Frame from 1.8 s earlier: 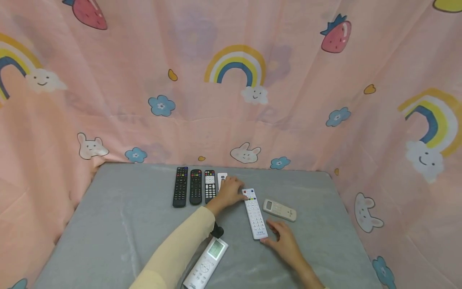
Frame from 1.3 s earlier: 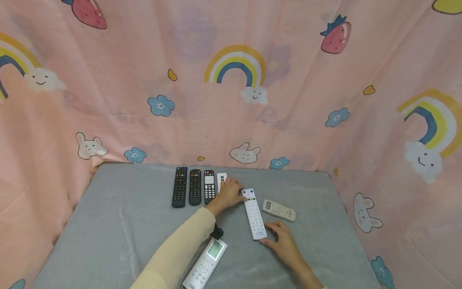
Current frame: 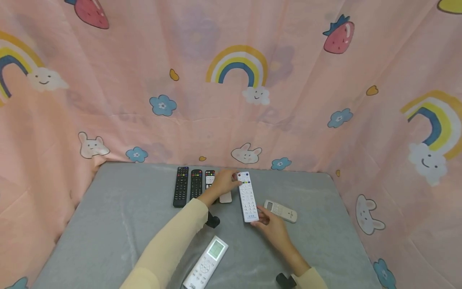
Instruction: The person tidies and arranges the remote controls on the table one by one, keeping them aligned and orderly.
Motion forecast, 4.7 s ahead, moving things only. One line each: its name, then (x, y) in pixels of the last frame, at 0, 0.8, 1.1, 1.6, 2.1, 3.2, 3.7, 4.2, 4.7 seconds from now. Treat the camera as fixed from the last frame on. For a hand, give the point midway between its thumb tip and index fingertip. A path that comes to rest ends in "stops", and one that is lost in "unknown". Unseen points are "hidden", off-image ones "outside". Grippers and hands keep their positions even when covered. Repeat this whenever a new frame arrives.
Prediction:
long white TV remote: (248, 197) (242, 190) (241, 189) stops
left hand: (248, 177) (242, 171) (241, 171) (240, 172) (241, 172) (241, 172) (240, 177) (221, 223) (205, 262)
right hand: (261, 213) (253, 205) (253, 205) (251, 205) (251, 205) (252, 205) (249, 210) (230, 234) (227, 240)

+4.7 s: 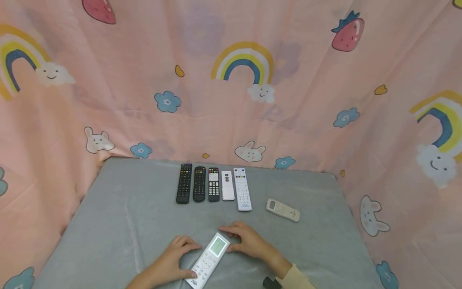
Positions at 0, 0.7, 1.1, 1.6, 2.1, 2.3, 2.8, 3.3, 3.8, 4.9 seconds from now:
white air conditioner remote with screen: (208, 260) (209, 258) (212, 241) (217, 224) (226, 217) (231, 213) (243, 207) (251, 203) (252, 202) (257, 195)
left hand: (208, 258) (206, 266) (207, 248) (208, 231) (219, 225) (225, 223) (239, 217) (250, 213) (252, 213) (257, 207)
right hand: (229, 238) (231, 238) (235, 221) (240, 208) (249, 201) (253, 196) (262, 188) (267, 182) (268, 182) (271, 176)

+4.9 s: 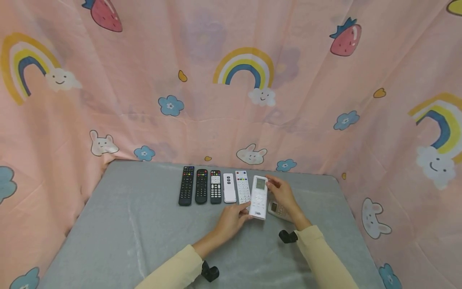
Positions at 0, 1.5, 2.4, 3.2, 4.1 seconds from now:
white air conditioner remote with screen: (258, 197) (263, 189) stops
left hand: (258, 208) (264, 201) (263, 202) stops

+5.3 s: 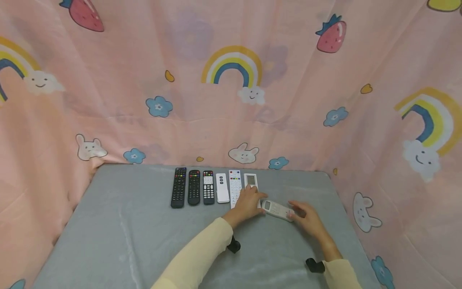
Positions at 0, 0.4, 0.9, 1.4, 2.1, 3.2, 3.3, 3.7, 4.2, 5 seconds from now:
small beige remote with screen: (278, 210) (278, 210) (279, 210) (281, 204) (272, 200) (267, 199) (268, 197) (269, 194) stops
left hand: (273, 203) (271, 204) (271, 204) (273, 196) (267, 188) (266, 184) (267, 184) stops
right hand: (294, 207) (297, 212) (296, 214) (298, 209) (287, 208) (278, 207) (278, 206) (278, 202) stops

